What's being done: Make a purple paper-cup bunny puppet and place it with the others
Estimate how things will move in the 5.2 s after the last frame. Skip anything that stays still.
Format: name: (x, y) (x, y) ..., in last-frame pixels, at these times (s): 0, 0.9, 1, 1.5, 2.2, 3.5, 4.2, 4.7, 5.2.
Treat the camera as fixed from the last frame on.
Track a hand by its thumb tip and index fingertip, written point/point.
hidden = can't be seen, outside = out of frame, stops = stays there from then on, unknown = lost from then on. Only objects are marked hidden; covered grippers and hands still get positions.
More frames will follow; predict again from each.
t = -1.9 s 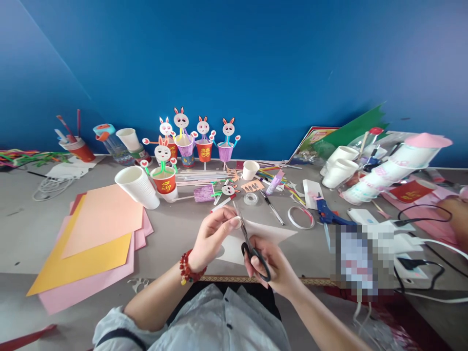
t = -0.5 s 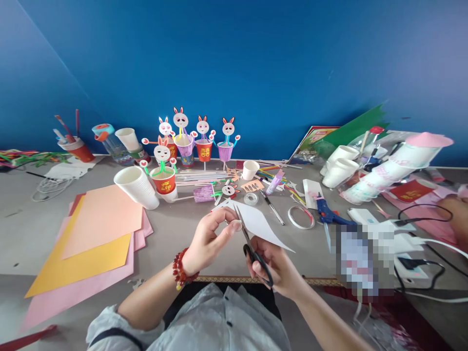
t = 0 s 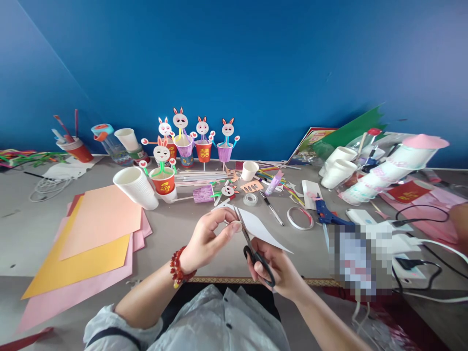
black-handled scissors: (252, 250) (253, 251) (253, 251) (253, 251) (253, 249) (313, 192) (301, 210) (289, 212) (268, 230)
white paper sheet: (257, 225) (254, 227) (254, 227) (249, 224) (246, 230) (267, 207) (288, 257) (285, 259) (243, 194)
small white paper circle: (237, 226) (236, 226) (236, 226) (236, 227) (236, 227) (227, 213) (236, 202) hidden hidden
left hand: (239, 223)/(237, 232) (239, 225)/(235, 231) (238, 224)/(235, 229) (238, 225)/(233, 232) (239, 226)/(236, 231) (226, 211)/(227, 219) (239, 210)/(236, 211) (245, 216)/(240, 224) (229, 223)/(228, 233)
right hand: (254, 263)/(252, 261) (257, 266)/(257, 265) (257, 266)/(257, 266) (256, 267)/(257, 267) (254, 260)/(255, 262) (287, 197)/(299, 187) (286, 220)/(291, 208) (277, 221)/(283, 208) unknown

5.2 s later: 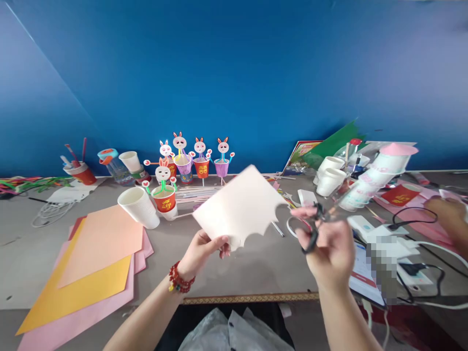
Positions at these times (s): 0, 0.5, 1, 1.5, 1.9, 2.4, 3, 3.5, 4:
black-handled scissors: (266, 241) (245, 263) (244, 260) (245, 257) (244, 257) (245, 258) (246, 260) (248, 263) (251, 265)
white paper sheet: (240, 207) (219, 204) (217, 205) (218, 204) (218, 204) (218, 203) (222, 201) (226, 202) (232, 202)
left hand: (228, 236)/(228, 247) (224, 236)/(231, 250) (226, 239)/(236, 254) (228, 238)/(237, 252) (228, 238)/(237, 253) (226, 237)/(234, 254) (227, 237)/(232, 257) (226, 239)/(230, 259) (225, 241)/(228, 259)

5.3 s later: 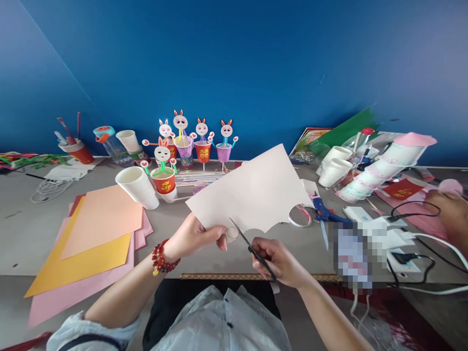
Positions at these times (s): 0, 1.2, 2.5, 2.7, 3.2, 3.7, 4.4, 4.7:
white paper sheet: (253, 195) (260, 200) (268, 209) (271, 209) (268, 213) (261, 211) stops
small white paper circle: (232, 233) (232, 232) (233, 228) stops
left hand: (228, 228)/(227, 237) (228, 228)/(228, 233) (232, 218)/(226, 209) (222, 219)/(223, 205) (229, 220)/(227, 228) (231, 221)/(226, 231) (232, 225)/(231, 235) (232, 224)/(231, 234)
right hand: (249, 263)/(261, 262) (250, 262)/(262, 260) (247, 258)/(253, 262) (246, 258)/(252, 263) (250, 257)/(246, 271) (249, 263)/(253, 270) (245, 261)/(246, 263) (246, 260)/(246, 262)

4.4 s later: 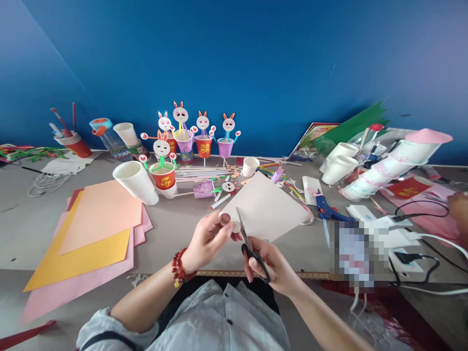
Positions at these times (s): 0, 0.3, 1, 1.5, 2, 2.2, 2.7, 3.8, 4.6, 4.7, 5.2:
black-handled scissors: (248, 249) (248, 248) (252, 248) (255, 250) (255, 247) (252, 251) (255, 249) (256, 248) (258, 254) stops
white paper sheet: (263, 208) (263, 207) (268, 212) (269, 213) (272, 212) (269, 216) (272, 221) (275, 230) (279, 237) stops
left hand: (234, 223)/(232, 234) (234, 223)/(233, 233) (237, 221)/(236, 232) (239, 224)/(233, 233) (239, 227)/(236, 219) (237, 226)/(234, 231) (241, 227)/(239, 230) (241, 224)/(235, 231) (242, 226)/(239, 234) (242, 227)/(239, 235) (242, 224)/(237, 231)
right hand: (247, 261)/(247, 261) (248, 260)/(247, 261) (251, 257)/(254, 260) (254, 261)/(258, 262) (254, 260)/(255, 261) (251, 265)/(252, 264) (254, 263)/(256, 263) (256, 259)/(258, 262) (259, 270)/(257, 269) (258, 269)/(258, 269) (261, 266)/(256, 268)

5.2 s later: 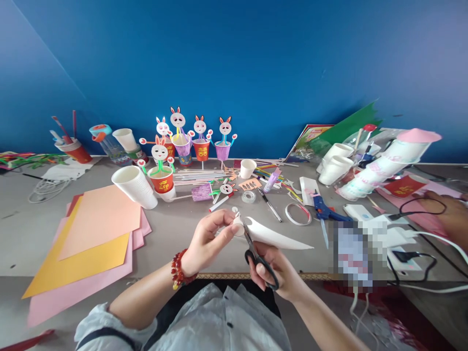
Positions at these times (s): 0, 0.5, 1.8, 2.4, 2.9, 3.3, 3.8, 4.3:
white paper sheet: (273, 236) (256, 237) (232, 251) stops
right hand: (256, 266)/(253, 269) (260, 264)/(255, 274) (256, 262)/(262, 264) (256, 261)/(262, 264) (252, 260)/(263, 263) (254, 263)/(259, 264) (254, 266)/(258, 264) (256, 265)/(261, 263)

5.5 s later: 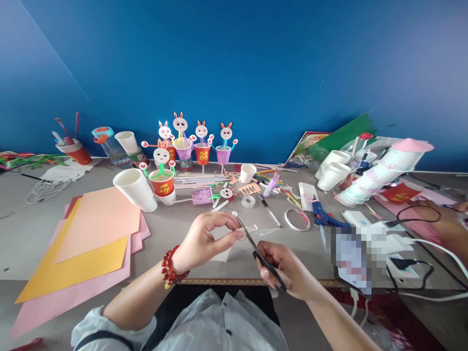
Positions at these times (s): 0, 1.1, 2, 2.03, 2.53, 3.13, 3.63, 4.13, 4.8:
black-handled scissors: (260, 254) (261, 257) (258, 257) (258, 257) (258, 256) (259, 256) (267, 253) (265, 232) (306, 242)
white paper sheet: (240, 244) (242, 241) (244, 236) (244, 236) (244, 235) (243, 231) (243, 223) (234, 234) (293, 269)
small white paper circle: (241, 233) (239, 233) (237, 234) (237, 234) (237, 234) (237, 233) (229, 225) (213, 219) (216, 230)
left hand: (244, 234)/(240, 237) (241, 231)/(240, 236) (237, 233)/(236, 236) (237, 233)/(236, 236) (238, 232)/(236, 235) (239, 232)/(240, 235) (230, 222)/(228, 228) (211, 215)/(211, 219) (215, 227)/(215, 234)
right hand: (257, 269)/(266, 267) (256, 272)/(268, 270) (261, 274)/(264, 272) (261, 273)/(264, 272) (262, 273)/(264, 272) (261, 272)/(265, 272) (254, 261)/(265, 257) (251, 233)/(256, 224) (305, 254)/(307, 248)

